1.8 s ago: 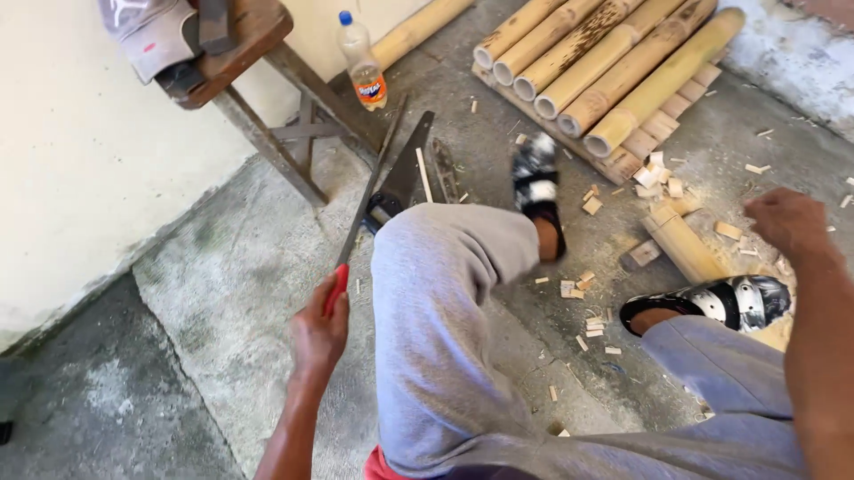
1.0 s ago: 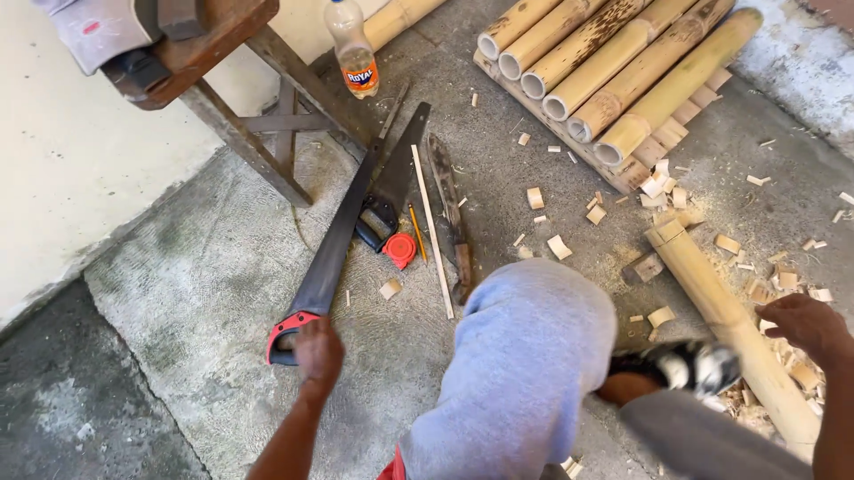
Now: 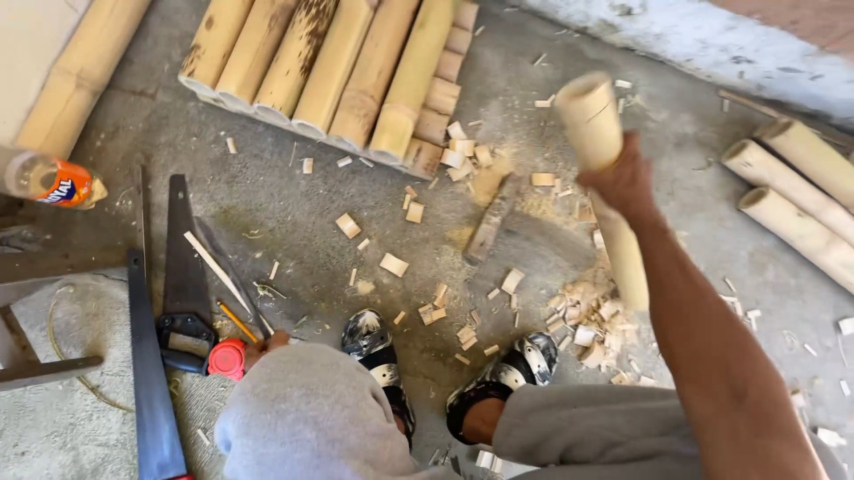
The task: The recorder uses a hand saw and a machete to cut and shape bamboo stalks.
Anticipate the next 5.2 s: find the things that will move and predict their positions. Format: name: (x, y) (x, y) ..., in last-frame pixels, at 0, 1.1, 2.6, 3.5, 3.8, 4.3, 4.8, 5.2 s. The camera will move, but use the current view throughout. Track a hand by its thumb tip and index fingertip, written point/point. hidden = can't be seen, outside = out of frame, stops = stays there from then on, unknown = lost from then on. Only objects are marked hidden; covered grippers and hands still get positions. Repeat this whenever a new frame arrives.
machete with wooden handle: (240, 287) (648, 284) (766, 288) (686, 284) (665, 296) (657, 310) (700, 283) (760, 286)
bamboo tube with notched end: (611, 193) (673, 234) (658, 258) (652, 254) (651, 258) (674, 258) (658, 255) (657, 254)
left hand: (294, 334)/(273, 334) (593, 417)/(584, 408) (674, 428)/(638, 409) (624, 375)/(593, 386) (625, 366)/(603, 381) (621, 375)/(609, 392) (632, 379)/(606, 377) (667, 404)/(636, 383)
right hand: (579, 181)/(614, 141) (655, 246)/(683, 212) (628, 275)/(671, 245) (626, 276)/(670, 245) (636, 273)/(680, 243) (660, 278)/(695, 249) (633, 274)/(677, 243) (632, 275)/(677, 240)

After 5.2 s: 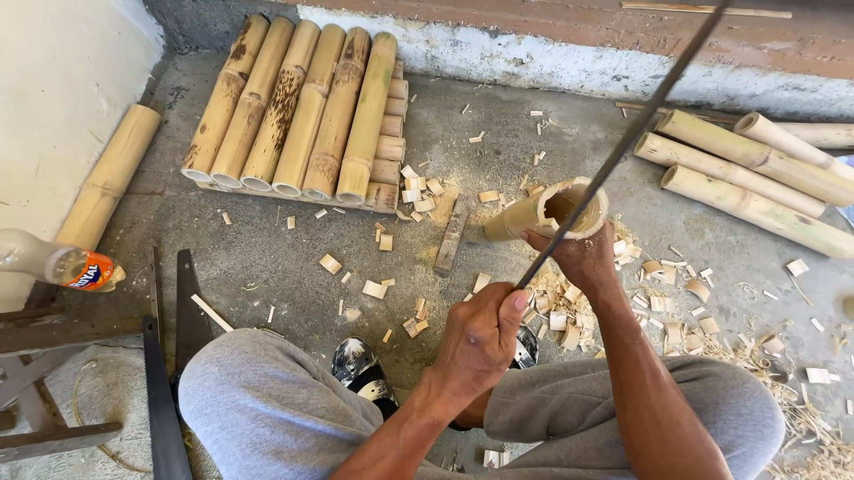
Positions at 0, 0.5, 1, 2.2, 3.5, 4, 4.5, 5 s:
machete with wooden handle: (580, 207) (557, 204) (560, 208) (533, 233) (533, 257) (532, 261) (557, 192) (550, 199)
left hand: (521, 298)/(519, 305) (508, 291)/(504, 311) (515, 287)/(503, 313) (509, 280)/(523, 314) (507, 309)/(527, 346) (507, 293)/(526, 339) (506, 289)/(508, 308) (503, 291)/(502, 318)
right hand: (522, 238)/(548, 204) (518, 238)/(543, 206) (533, 241)/(556, 208) (540, 229)/(560, 194) (554, 225)/(577, 197) (542, 228)/(565, 196) (512, 244)/(545, 199) (507, 247)/(542, 201)

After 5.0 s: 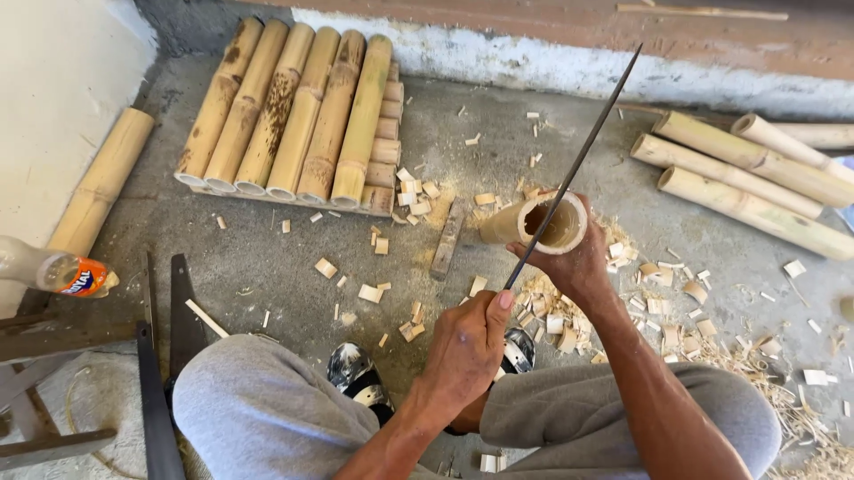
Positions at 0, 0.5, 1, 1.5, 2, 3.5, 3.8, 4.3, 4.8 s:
machete with wooden handle: (552, 207) (552, 210) (552, 213) (546, 219) (540, 238) (533, 278) (533, 274) (478, 257) (479, 267)
bamboo tube with notched end: (523, 224) (523, 227) (526, 228) (526, 228) (530, 228) (542, 225) (542, 223) (546, 223) (551, 214)
left hand: (505, 299)/(503, 326) (509, 297)/(503, 325) (512, 297)/(501, 324) (509, 300)/(498, 326) (510, 282)/(532, 315) (494, 325)/(511, 363) (489, 326)/(508, 362) (454, 320)/(483, 344) (473, 334)/(481, 350)
right hand: (508, 254)/(542, 208) (508, 250)/(543, 208) (646, 150)/(677, 102) (506, 102)/(509, 51) (534, 255)/(557, 211) (547, 232)/(570, 207) (546, 225)/(568, 204) (548, 245)/(575, 206) (576, 238)/(599, 201)

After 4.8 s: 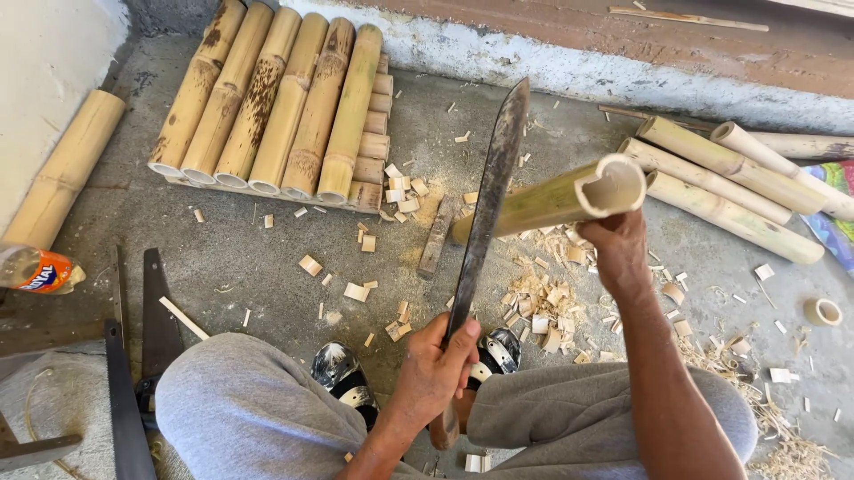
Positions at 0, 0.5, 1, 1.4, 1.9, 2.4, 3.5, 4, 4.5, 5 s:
machete with wooden handle: (474, 260) (499, 235) (541, 206) (537, 209) (563, 200) (540, 199) (537, 210) (522, 226) (515, 243) (532, 241)
bamboo tube with notched end: (544, 207) (544, 198) (526, 208) (517, 215) (514, 215) (517, 214) (514, 216) (514, 216) (520, 215) (532, 211)
left hand: (468, 327)/(475, 343) (470, 316)/(468, 337) (502, 296)/(495, 313) (500, 292)/(488, 306) (512, 295)/(503, 301) (499, 293)/(493, 308) (499, 294)/(485, 315) (494, 292)/(480, 315) (500, 284)/(503, 314) (503, 304)/(513, 328)
right hand: (568, 231)/(589, 195) (542, 209)/(580, 172) (511, 227)/(556, 185) (503, 233)/(545, 189) (503, 234)/(545, 188) (506, 235)/(548, 193) (559, 228)/(576, 186) (510, 96)/(518, 44) (514, 227)/(554, 180) (532, 221)/(559, 183)

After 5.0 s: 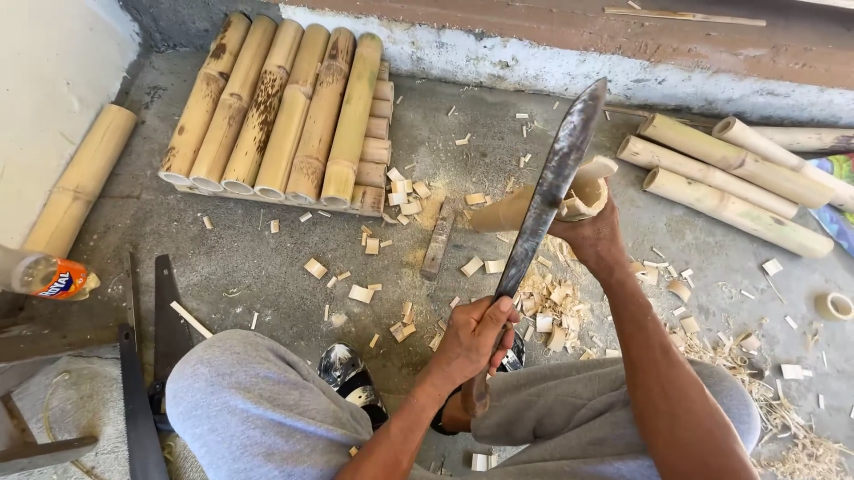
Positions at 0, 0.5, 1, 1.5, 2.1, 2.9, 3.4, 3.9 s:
machete with wooden handle: (531, 237) (523, 202) (518, 231) (519, 232) (520, 255) (488, 202) (502, 263) (508, 280)
bamboo tube with notched end: (531, 208) (517, 213) (526, 211) (524, 214) (524, 216) (511, 226) (509, 232) (503, 261)
left hand: (503, 300)/(514, 324) (520, 258)/(535, 286) (503, 289)/(518, 314) (502, 290)/(515, 313) (507, 298)/(517, 328) (494, 268)/(495, 280) (489, 311)/(498, 340) (475, 355)/(467, 369)
right hand: (532, 218)/(558, 181) (514, 234)/(548, 192) (535, 222)/(571, 187) (530, 222)/(573, 183) (524, 223)/(569, 182) (505, 253)/(543, 205) (506, 257)/(532, 221) (519, 244)/(495, 253)

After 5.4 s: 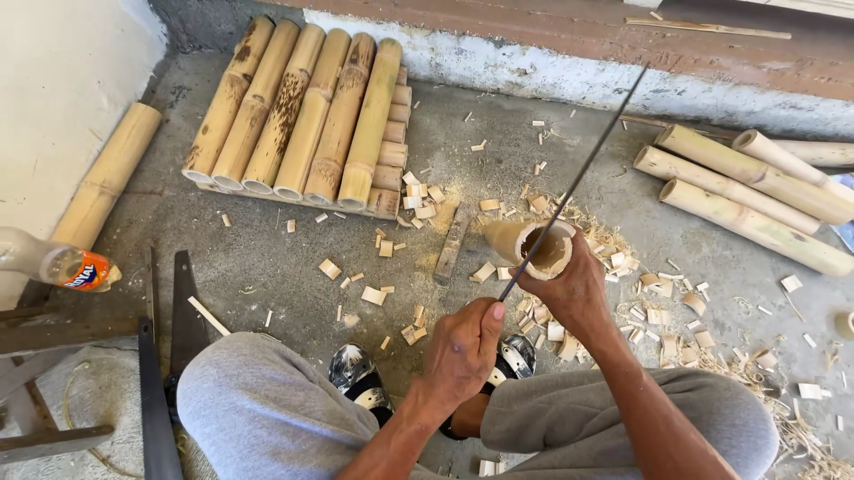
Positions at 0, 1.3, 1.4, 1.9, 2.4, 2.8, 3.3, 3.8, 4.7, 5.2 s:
machete with wooden handle: (550, 224) (531, 239) (531, 240) (473, 339) (420, 302) (467, 269) (557, 201) (577, 197) (552, 223) (582, 201)
bamboo tube with notched end: (523, 243) (519, 245) (519, 245) (523, 275) (576, 179) (547, 192) (542, 215) (537, 220) stops
left hand: (497, 305)/(499, 313) (503, 302)/(498, 324) (502, 304)/(498, 329) (459, 351)/(458, 370) (413, 335)/(429, 353) (450, 323)/(455, 346) (517, 288)/(512, 309) (526, 294)/(522, 305) (517, 296)/(508, 320) (527, 298)/(518, 311)
right hand: (513, 275)/(547, 236) (499, 148)/(489, 114) (536, 138)/(542, 102) (530, 244)/(514, 262) (558, 178)/(593, 152) (535, 204)/(560, 169) (529, 232)/(576, 187) (525, 242)/(571, 199) (530, 246)/(577, 201) (530, 246)/(577, 204)

